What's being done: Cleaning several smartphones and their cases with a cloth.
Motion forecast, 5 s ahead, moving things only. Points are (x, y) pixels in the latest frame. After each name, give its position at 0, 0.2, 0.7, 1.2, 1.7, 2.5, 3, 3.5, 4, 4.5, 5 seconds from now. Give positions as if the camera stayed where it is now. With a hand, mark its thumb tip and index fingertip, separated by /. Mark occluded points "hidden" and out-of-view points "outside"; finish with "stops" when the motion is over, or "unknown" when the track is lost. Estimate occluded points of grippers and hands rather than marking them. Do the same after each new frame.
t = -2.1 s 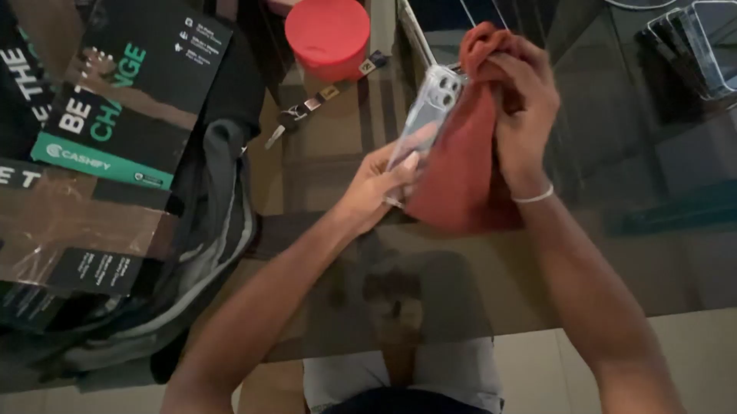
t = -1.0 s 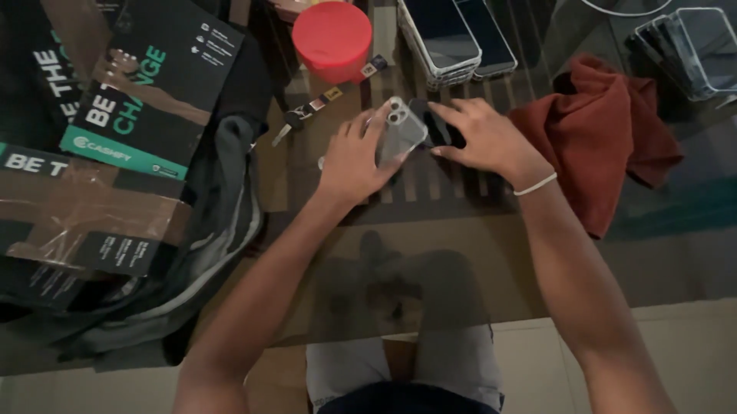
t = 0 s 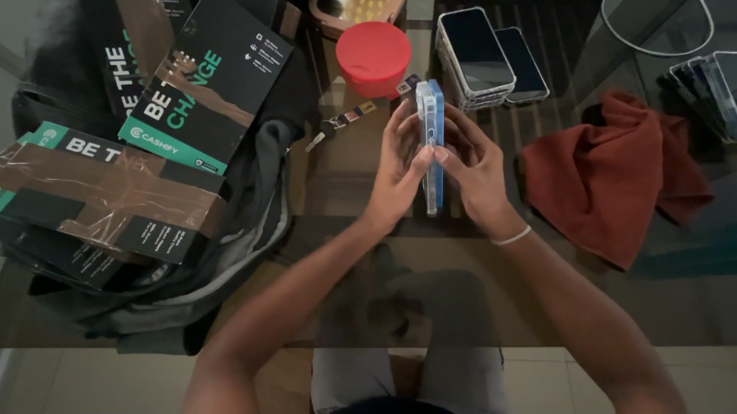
clear phone case: (426, 147) (424, 146) (425, 154) (432, 176) (421, 124) (456, 151) (455, 164) (454, 136) (422, 143) (655, 89) (676, 100)
blue smartphone: (438, 147) (436, 146) (428, 153) (435, 175) (423, 124) (461, 150) (458, 163) (455, 136) (421, 143) (655, 89) (675, 100)
left hand: (427, 151)/(406, 103) (427, 148)/(406, 100) (412, 140)/(420, 128) (420, 132)/(425, 139) (402, 127)/(407, 111) (433, 150)/(446, 117) (441, 159)/(437, 150) (434, 172)/(393, 100) (396, 134)/(402, 121) (436, 174)/(451, 146) (468, 246)/(502, 230)
right hand: (436, 150)/(443, 106) (435, 152)/(440, 114) (434, 147)/(450, 105) (460, 132)/(450, 123) (431, 154)/(426, 142) (460, 167)/(463, 143) (498, 129)/(472, 141) (485, 118)/(459, 111) (420, 186)/(446, 114) (638, 83)/(651, 80) (652, 95)/(670, 93)

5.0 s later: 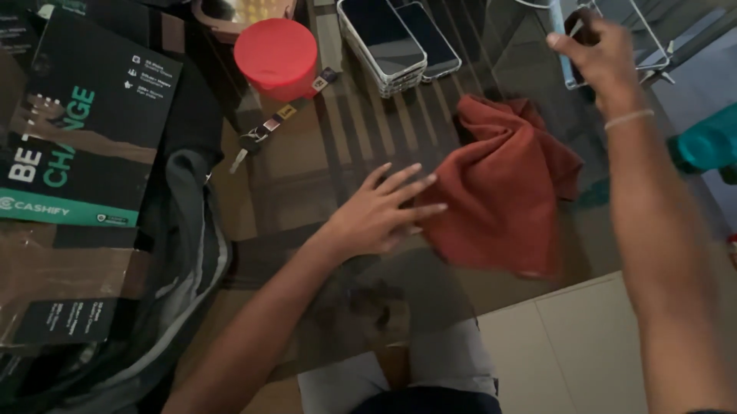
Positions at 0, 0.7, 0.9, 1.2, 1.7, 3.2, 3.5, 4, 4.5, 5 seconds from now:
red cloth: (503, 190) (503, 190) (503, 190) (503, 190) (503, 190) (503, 190) (503, 190) (339, 206) (339, 175) (359, 164)
clear phone case: (570, 44) (547, 56) stops
blue smartphone: (570, 44) (547, 56) stops
blue smartphone with white sticker: (639, 34) (639, 34) (606, 27) (432, 34) (363, 162) (339, 159) (343, 165) (317, 153) (315, 180) (335, 200)
clear phone case: (639, 34) (639, 34) (606, 27) (432, 34) (363, 162) (339, 159) (343, 165) (317, 153) (315, 180) (335, 201)
left hand: (416, 229)/(443, 207) (409, 218)/(430, 200) (404, 214)/(427, 195) (395, 191)/(400, 147) (393, 204)/(390, 150) (346, 149)/(333, 111) (314, 141)/(367, 133) (328, 143)/(357, 129) (321, 152)/(354, 145) (314, 155)/(372, 151)
right hand: (552, 42)/(567, 36) (615, 39)/(645, 14) (609, 52)/(649, 31) (601, 37)/(613, 23) (394, 154)/(378, 125) (388, 102)/(372, 112) (402, 108)/(407, 83) (377, 116)/(369, 106) (339, 158)/(324, 117) (349, 141)/(342, 97)

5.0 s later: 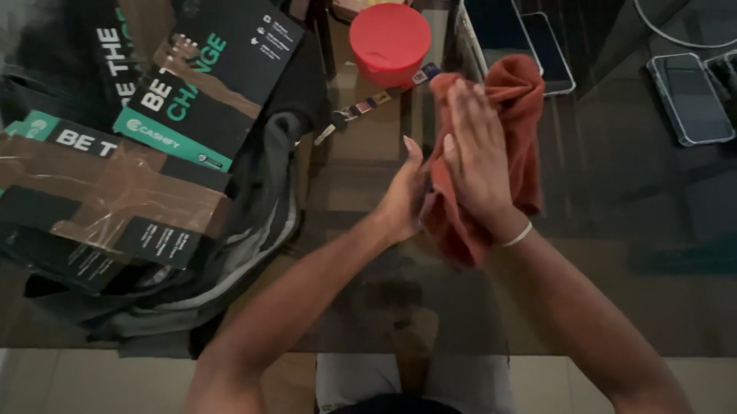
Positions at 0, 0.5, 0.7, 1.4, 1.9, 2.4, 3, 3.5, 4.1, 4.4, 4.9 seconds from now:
red cloth: (486, 161) (500, 163) (509, 158) (496, 146) (513, 138) (556, 149) stops
blue smartphone with white sticker: (428, 189) (437, 215) (441, 226) (411, 132) (406, 135) (445, 146) (437, 145) (435, 148) (432, 159) (432, 159) (480, 138)
clear phone case: (428, 189) (443, 214) (449, 224) (413, 134) (406, 138) (452, 147) (444, 148) (435, 154) (451, 158) (436, 151) (394, 177)
left hand: (407, 140)/(461, 150) (426, 144)/(470, 153) (447, 166)/(478, 175) (394, 125)/(420, 114) (391, 117)/(402, 114) (434, 144)/(425, 113) (416, 143)/(424, 133) (412, 142)/(420, 135) (416, 132)/(423, 127) (416, 128)/(423, 124) (395, 107)/(385, 70)
right hand: (452, 135)/(459, 90) (454, 141)/(449, 122) (480, 114)/(480, 124) (422, 179)/(407, 144) (494, 162)/(486, 166) (469, 142)/(466, 133) (446, 147)/(455, 139) (447, 146)/(457, 145) (418, 162)/(439, 143) (422, 164)/(440, 150) (535, 106)/(510, 94)

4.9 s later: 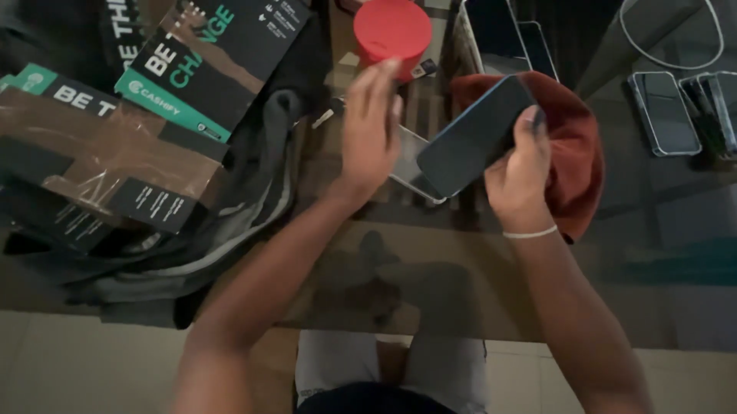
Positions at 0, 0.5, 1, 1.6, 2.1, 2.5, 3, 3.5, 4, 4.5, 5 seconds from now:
red cloth: (558, 149) (558, 149) (523, 151) (466, 162) (486, 160) (510, 163) (509, 158) (492, 158) (513, 161) (515, 165) (484, 197)
blue smartphone with white sticker: (477, 136) (435, 133) (418, 131) (415, 101) (435, 91) (456, 200) (452, 135) (475, 128) (476, 141) (476, 155) (435, 120)
left hand: (397, 99)/(390, 61) (440, 135)/(423, 84) (388, 108)/(433, 106) (387, 130)/(419, 125) (385, 118)/(430, 115) (476, 217)/(488, 167) (438, 176)/(445, 148) (434, 175)/(442, 129) (434, 193)/(441, 173) (438, 181)/(460, 142) (422, 133)/(412, 90)
right hand: (531, 107)/(508, 94) (502, 120)/(441, 101) (513, 150)/(537, 115) (403, 197)/(392, 153) (415, 164)/(420, 111) (483, 118)/(489, 107) (506, 128)/(517, 81) (456, 152)/(459, 124) (465, 162)/(471, 131) (493, 146)/(503, 113) (453, 170)/(435, 171)

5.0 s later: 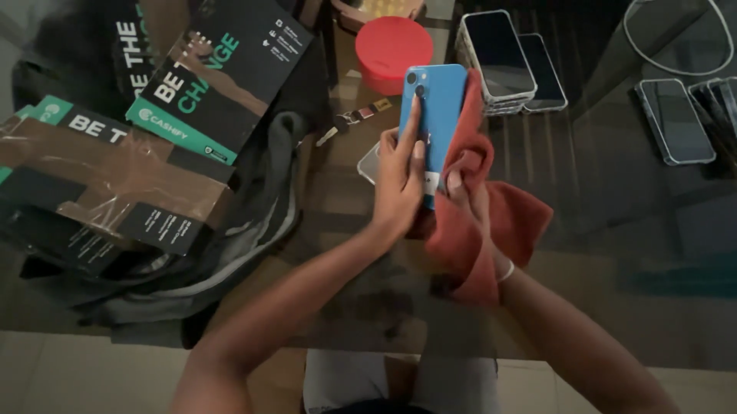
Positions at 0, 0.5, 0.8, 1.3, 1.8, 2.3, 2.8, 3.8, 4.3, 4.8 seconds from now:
red cloth: (484, 207) (487, 191) (493, 192) (510, 183) (565, 212) (596, 212) (596, 212) (610, 157) (497, 207) (506, 211)
blue smartphone with white sticker: (433, 132) (422, 144) (424, 173) (457, 173) (442, 152) (434, 132) (551, 101) (545, 120) stops
clear phone case: (372, 164) (372, 164) (372, 164) (372, 164) (372, 164) (372, 164) (430, 176) (420, 170) (393, 153) (386, 145)
left hand: (421, 145)/(412, 103) (392, 150)/(420, 153) (417, 146)/(442, 139) (451, 214)/(474, 155) (431, 144)/(444, 145) (403, 137)/(437, 126) (402, 157)/(387, 134) (405, 133)/(412, 122) (375, 120)/(406, 96) (355, 108)/(392, 87)
right hand: (454, 180)/(436, 182) (448, 160)/(447, 125) (450, 147)/(463, 99) (496, 124)/(499, 107) (549, 169)/(557, 137) (424, 172)/(453, 117) (529, 125)/(568, 96) (660, 108)/(684, 94) (418, 185)/(410, 156) (424, 196)/(411, 174)

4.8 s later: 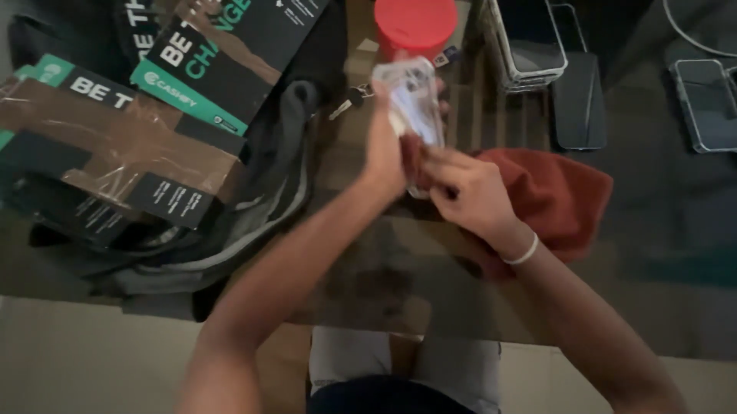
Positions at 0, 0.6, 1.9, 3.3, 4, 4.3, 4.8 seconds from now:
red cloth: (536, 201) (506, 211) (564, 208) (543, 217) (713, 258) stops
blue smartphone with white sticker: (579, 101) (579, 101) (579, 101) (579, 101) (579, 101) (578, 96) (628, 73)
clear phone case: (415, 124) (416, 139) (487, 158) (492, 81) (464, 127) (470, 130) (453, 132)
left hand: (372, 83)/(411, 62) (404, 116)/(419, 124) (465, 197)/(475, 119) (432, 100)/(409, 61) (403, 106)/(457, 114) (430, 120)/(441, 95) (432, 120)/(449, 106)
right hand: (440, 181)/(429, 157) (424, 189)/(398, 159) (500, 136)/(501, 98) (452, 146)/(450, 116) (668, 119)/(703, 98) (541, 121)/(598, 81) (661, 91)/(599, 65)

